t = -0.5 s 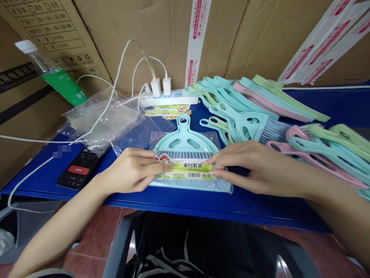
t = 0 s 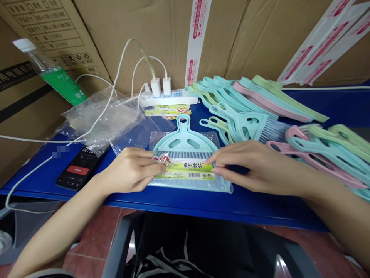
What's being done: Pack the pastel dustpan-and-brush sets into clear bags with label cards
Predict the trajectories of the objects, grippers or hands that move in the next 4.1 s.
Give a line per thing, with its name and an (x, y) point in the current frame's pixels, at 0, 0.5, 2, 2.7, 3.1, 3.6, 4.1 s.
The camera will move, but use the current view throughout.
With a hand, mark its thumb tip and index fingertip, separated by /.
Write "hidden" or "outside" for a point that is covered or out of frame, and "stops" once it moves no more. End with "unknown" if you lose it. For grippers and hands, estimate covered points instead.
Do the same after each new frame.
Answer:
left hand: (157, 168)/(163, 174) (152, 166)/(158, 176) (167, 172)/(180, 172) (147, 162)/(161, 174) (140, 161)/(160, 174) (148, 160)/(152, 175) (159, 175)/(168, 180)

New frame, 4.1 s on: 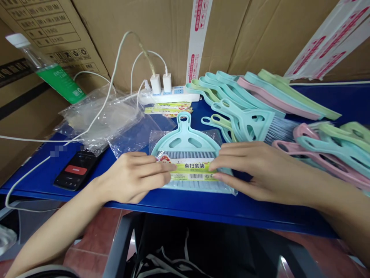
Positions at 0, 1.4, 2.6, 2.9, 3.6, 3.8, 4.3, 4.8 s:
left hand: (157, 177)/(167, 181) (161, 177)/(179, 180) (160, 178)/(171, 184) (157, 176)/(165, 182) (157, 172)/(160, 181) (156, 170)/(157, 180) (153, 167)/(153, 179) (153, 165)/(152, 175)
right hand: (214, 172)/(212, 178) (201, 186)/(184, 172) (210, 182)/(195, 177) (209, 177)/(215, 186) (214, 175)/(213, 183) (213, 175)/(224, 186) (216, 173)/(234, 188) (215, 172)/(234, 185)

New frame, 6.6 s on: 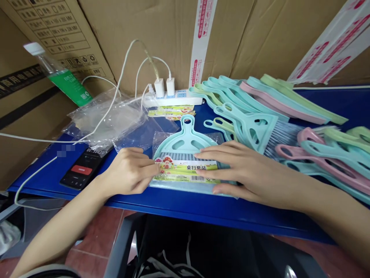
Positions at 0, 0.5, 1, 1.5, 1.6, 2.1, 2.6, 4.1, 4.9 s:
bagged blue dustpan-and-brush set: (188, 156) (187, 157) (186, 156) (188, 157) (189, 157) (194, 151) (204, 154) hidden hidden
left hand: (154, 166)/(155, 178) (152, 166)/(153, 178) (152, 165)/(157, 175) (151, 164)/(151, 177) (151, 164)/(151, 178) (146, 161)/(150, 175) (155, 161)/(161, 153) (164, 177)/(167, 167) unknown
right hand: (211, 185)/(196, 176) (220, 183)/(207, 181) (226, 178)/(213, 179) (226, 178)/(217, 183) (226, 177)/(216, 182) (229, 171)/(226, 181) (227, 151)/(224, 144) unknown

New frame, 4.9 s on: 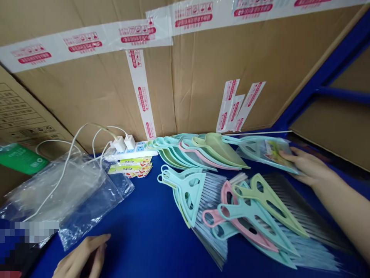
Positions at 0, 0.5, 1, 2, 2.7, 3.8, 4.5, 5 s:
bunch of pink and blue brushes: (254, 222) (254, 222) (254, 222) (254, 222) (254, 222) (241, 208) (223, 205) (209, 207)

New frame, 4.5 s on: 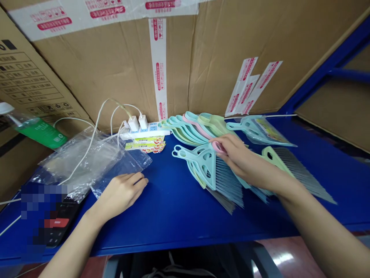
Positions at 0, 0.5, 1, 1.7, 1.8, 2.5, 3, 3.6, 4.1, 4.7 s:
bunch of pink and blue brushes: (240, 164) (226, 168) (226, 169) (239, 170) stops
green brush with gray bristles: (286, 167) (286, 167) (286, 167) (271, 166) (269, 167) (216, 188) (202, 192) (227, 198) (226, 200) (187, 219)
green dustpan: (220, 126) (220, 126) (220, 126) (220, 126) (220, 126) (220, 126) (220, 126) (220, 126) (217, 123) (141, 174)
clear plastic bag: (120, 168) (120, 168) (120, 168) (123, 168) (124, 170) (130, 189) (122, 183) (116, 179) stops
left hand: (142, 183)/(144, 186) (143, 185)/(145, 187) (139, 178)/(144, 172) (131, 181)/(141, 179) (133, 185)/(143, 183) (132, 218)/(147, 219) (124, 207)/(133, 209) (184, 135)/(185, 135) (202, 117)/(201, 113) (102, 188)/(110, 167)
right hand: (215, 150)/(211, 154) (205, 151)/(196, 153) (218, 165)/(207, 147) (254, 163)/(246, 160) (254, 163)/(244, 158) (199, 182)/(188, 175) (180, 194)/(170, 187) (186, 203)/(170, 197) (185, 203)/(168, 199) (161, 214)/(149, 204)

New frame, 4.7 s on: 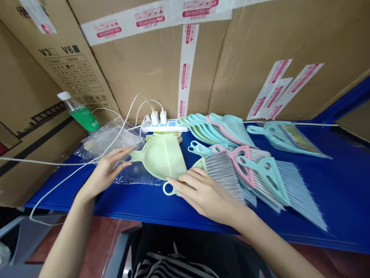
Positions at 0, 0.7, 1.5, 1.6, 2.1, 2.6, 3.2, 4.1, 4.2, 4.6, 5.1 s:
green brush with gray bristles: (209, 175) (177, 181) (177, 186) (177, 186) (180, 185) (184, 184) (186, 184) (180, 183) stops
green dustpan: (162, 157) (171, 193) (170, 191) (170, 191) (173, 189) (176, 186) (177, 185) (170, 179) (173, 182) (180, 188) (180, 188)
left hand: (131, 162)/(136, 148) (143, 184)/(147, 161) (145, 186)/(153, 181) (145, 187)/(154, 180) (148, 188)/(155, 180) (154, 186)/(159, 180) (152, 184)/(162, 177) (155, 188)/(159, 175) (164, 177)/(166, 165) (186, 140)/(183, 134) (171, 140)/(175, 140)
right hand: (179, 189)/(168, 181) (147, 186)/(143, 177) (169, 227)/(158, 191) (172, 226)/(158, 190) (181, 221)/(162, 191) (189, 218)/(166, 188) (187, 218)/(166, 190) (180, 222)/(168, 189) (180, 222)/(168, 190) (180, 223)/(169, 190) (179, 226)/(168, 190)

